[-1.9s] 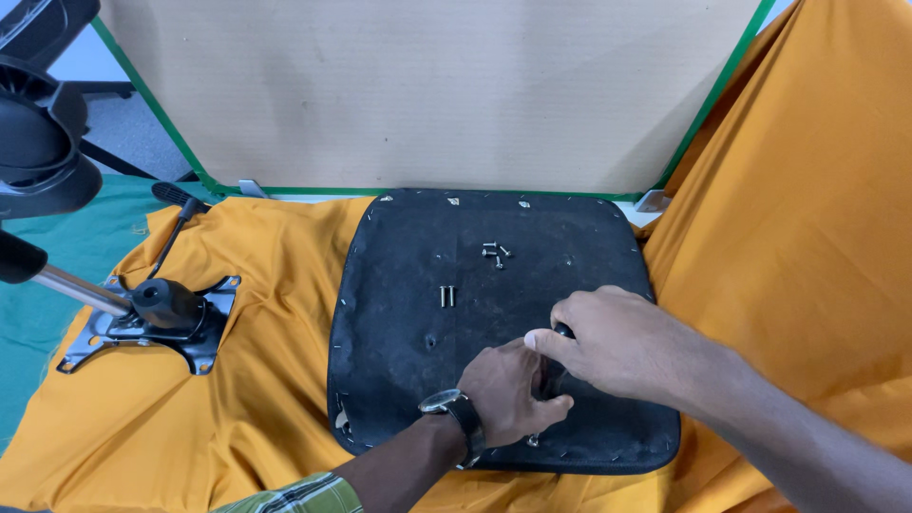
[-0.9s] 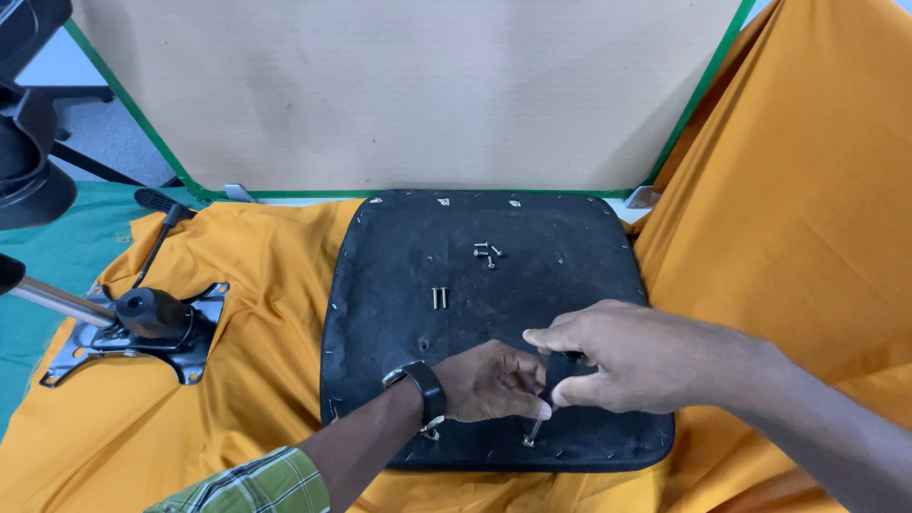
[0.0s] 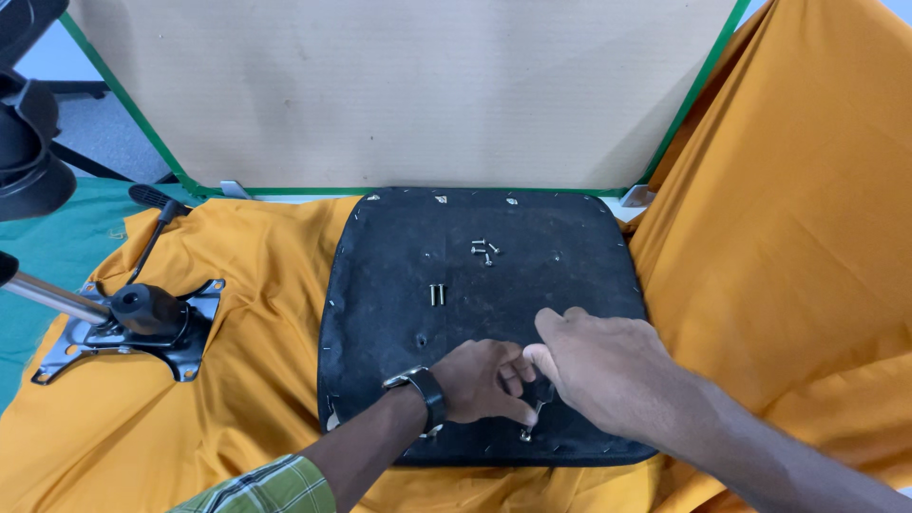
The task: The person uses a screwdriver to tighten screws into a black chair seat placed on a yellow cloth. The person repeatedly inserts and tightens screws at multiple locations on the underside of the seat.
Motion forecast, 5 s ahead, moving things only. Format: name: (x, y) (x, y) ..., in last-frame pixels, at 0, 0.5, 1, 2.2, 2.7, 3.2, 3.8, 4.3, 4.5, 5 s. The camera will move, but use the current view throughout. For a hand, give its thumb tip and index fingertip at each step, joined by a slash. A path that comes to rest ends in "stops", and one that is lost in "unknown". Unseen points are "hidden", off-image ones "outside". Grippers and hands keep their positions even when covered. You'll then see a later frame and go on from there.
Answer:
black-handled screwdriver: (546, 390) (530, 402) (550, 351) stops
left hand: (531, 420)/(524, 381) (486, 432)/(512, 417) (514, 444)/(520, 440) (532, 449)/(524, 439) (533, 443)/(532, 437) (530, 444)/(540, 441) (543, 455)/(521, 429) (538, 450)/(526, 432) (525, 456)/(536, 443) (545, 457)/(519, 440)
right hand: (530, 354)/(563, 357) (553, 402)/(531, 403) (555, 350)/(555, 318) (557, 340)/(572, 317) (558, 336)/(577, 318) (555, 337)/(579, 325) stops

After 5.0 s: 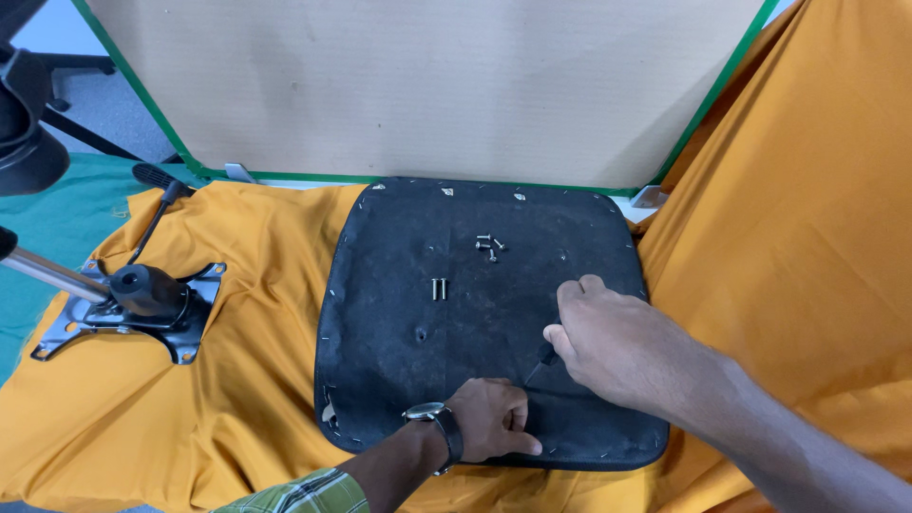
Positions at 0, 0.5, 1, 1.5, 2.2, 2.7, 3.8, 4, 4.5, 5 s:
black-handled screwdriver: (549, 352) (548, 351) (533, 349) (520, 344) (517, 320) (527, 323) (541, 374) (538, 374) (531, 376) (530, 379)
left hand: (537, 452)/(512, 434) (531, 446)/(522, 432) stops
right hand: (553, 333)/(582, 320) (550, 328)/(576, 318) (534, 324)/(563, 315) (517, 320)/(541, 309) (495, 335)/(514, 297) (501, 338)/(516, 299) (536, 353)/(561, 317) (528, 349)/(555, 313) (516, 359)/(541, 325) (507, 367)/(556, 349)

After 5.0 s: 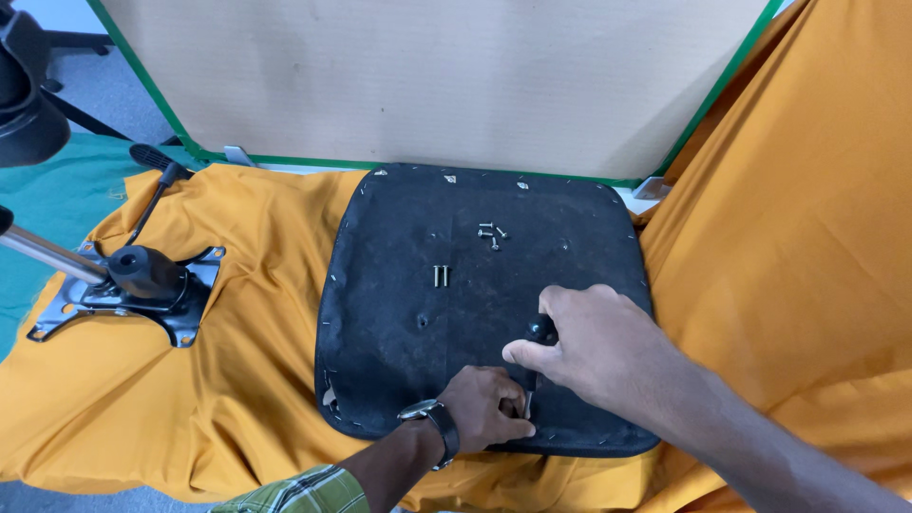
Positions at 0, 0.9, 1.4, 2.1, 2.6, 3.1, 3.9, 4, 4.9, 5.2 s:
black-handled screwdriver: (534, 365) (542, 359) (546, 371) (547, 364) (542, 382) (539, 398) (539, 388) (540, 392) (526, 384) (524, 369)
right hand: (512, 352)/(561, 336) (550, 365)/(524, 332) (519, 336)/(599, 354) (557, 366)/(538, 330) (519, 358)/(586, 363) (555, 383)/(550, 348) (518, 355)/(567, 352) (520, 360)/(555, 345) (515, 351)/(540, 348) (546, 363)/(519, 345)

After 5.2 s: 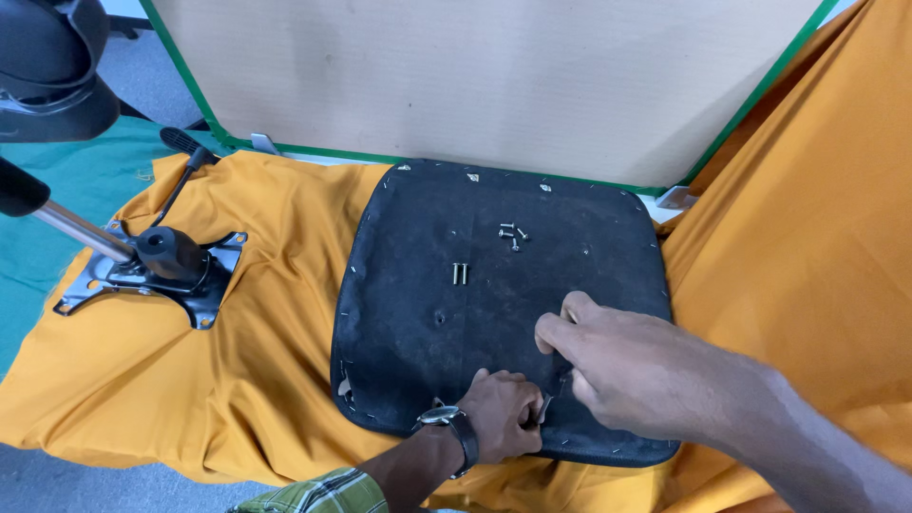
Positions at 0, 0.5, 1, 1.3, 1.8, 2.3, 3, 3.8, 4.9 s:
right hand: (582, 373)/(553, 351) (524, 340)/(583, 337) (586, 372)/(560, 341) (568, 367)/(591, 339) (566, 361)/(578, 343) (575, 373)/(603, 357) (566, 363)/(583, 351) (552, 363)/(581, 337) (569, 367)/(576, 347)

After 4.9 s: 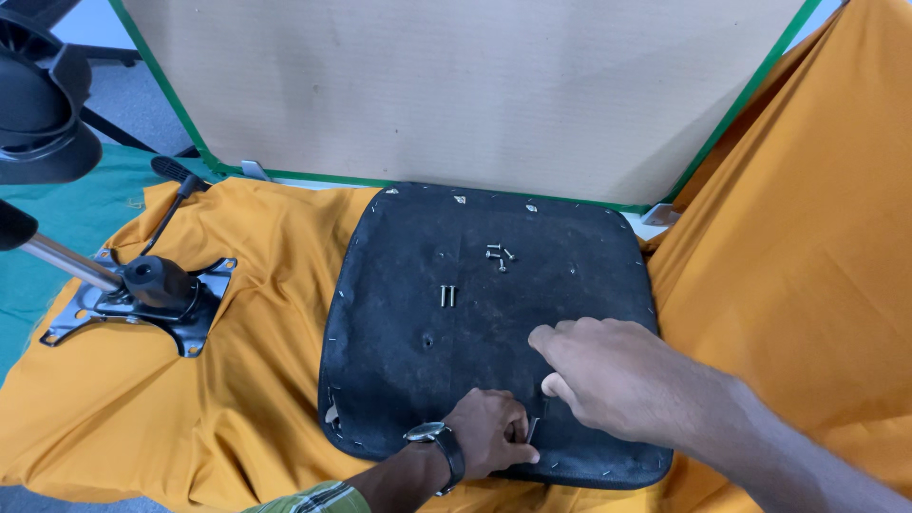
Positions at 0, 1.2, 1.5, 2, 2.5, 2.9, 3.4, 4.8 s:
left hand: (536, 459)/(514, 447) (524, 452)/(516, 444) (527, 454)/(517, 438) (529, 454)/(516, 444) (525, 452)/(517, 445) (521, 450)/(515, 442) (534, 458)/(511, 442) (496, 463)/(495, 430)
right hand: (546, 386)/(554, 365) (549, 399)/(560, 379) (539, 374)/(575, 357) (529, 367)/(604, 395) (553, 397)/(553, 369) (550, 398)/(560, 375) (505, 374)/(575, 373) (544, 394)/(572, 383)

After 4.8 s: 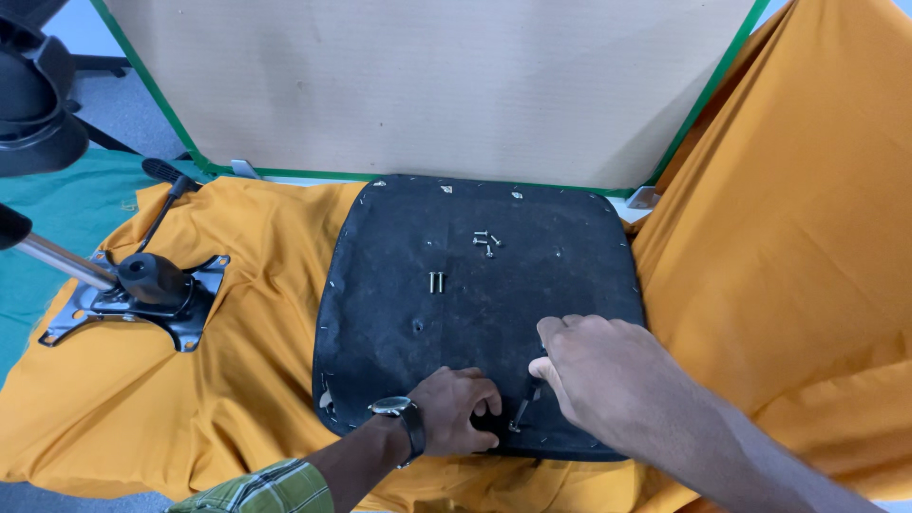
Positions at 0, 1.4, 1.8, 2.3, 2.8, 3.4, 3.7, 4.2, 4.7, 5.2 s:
black-handled screwdriver: (532, 389) (536, 391) (535, 395) (529, 408) (535, 403) (538, 384) (535, 392) (540, 392) (556, 380) (555, 341)
left hand: (492, 444)/(490, 413) (512, 433)/(503, 426) (506, 442)/(505, 429) (502, 441)/(500, 424) (523, 439)/(511, 426) (516, 431)/(510, 431) (513, 436)/(512, 430) (511, 438)/(510, 432) (516, 440)/(511, 431) (509, 440)/(506, 425)
right hand: (534, 371)/(561, 360) (557, 387)/(536, 358) (531, 382)/(551, 357) (528, 376)/(570, 388) (533, 357)/(582, 395) (557, 384)/(537, 361) (530, 375)/(556, 363) (532, 360)/(576, 374) (544, 344)/(601, 349) (548, 327)/(598, 330)

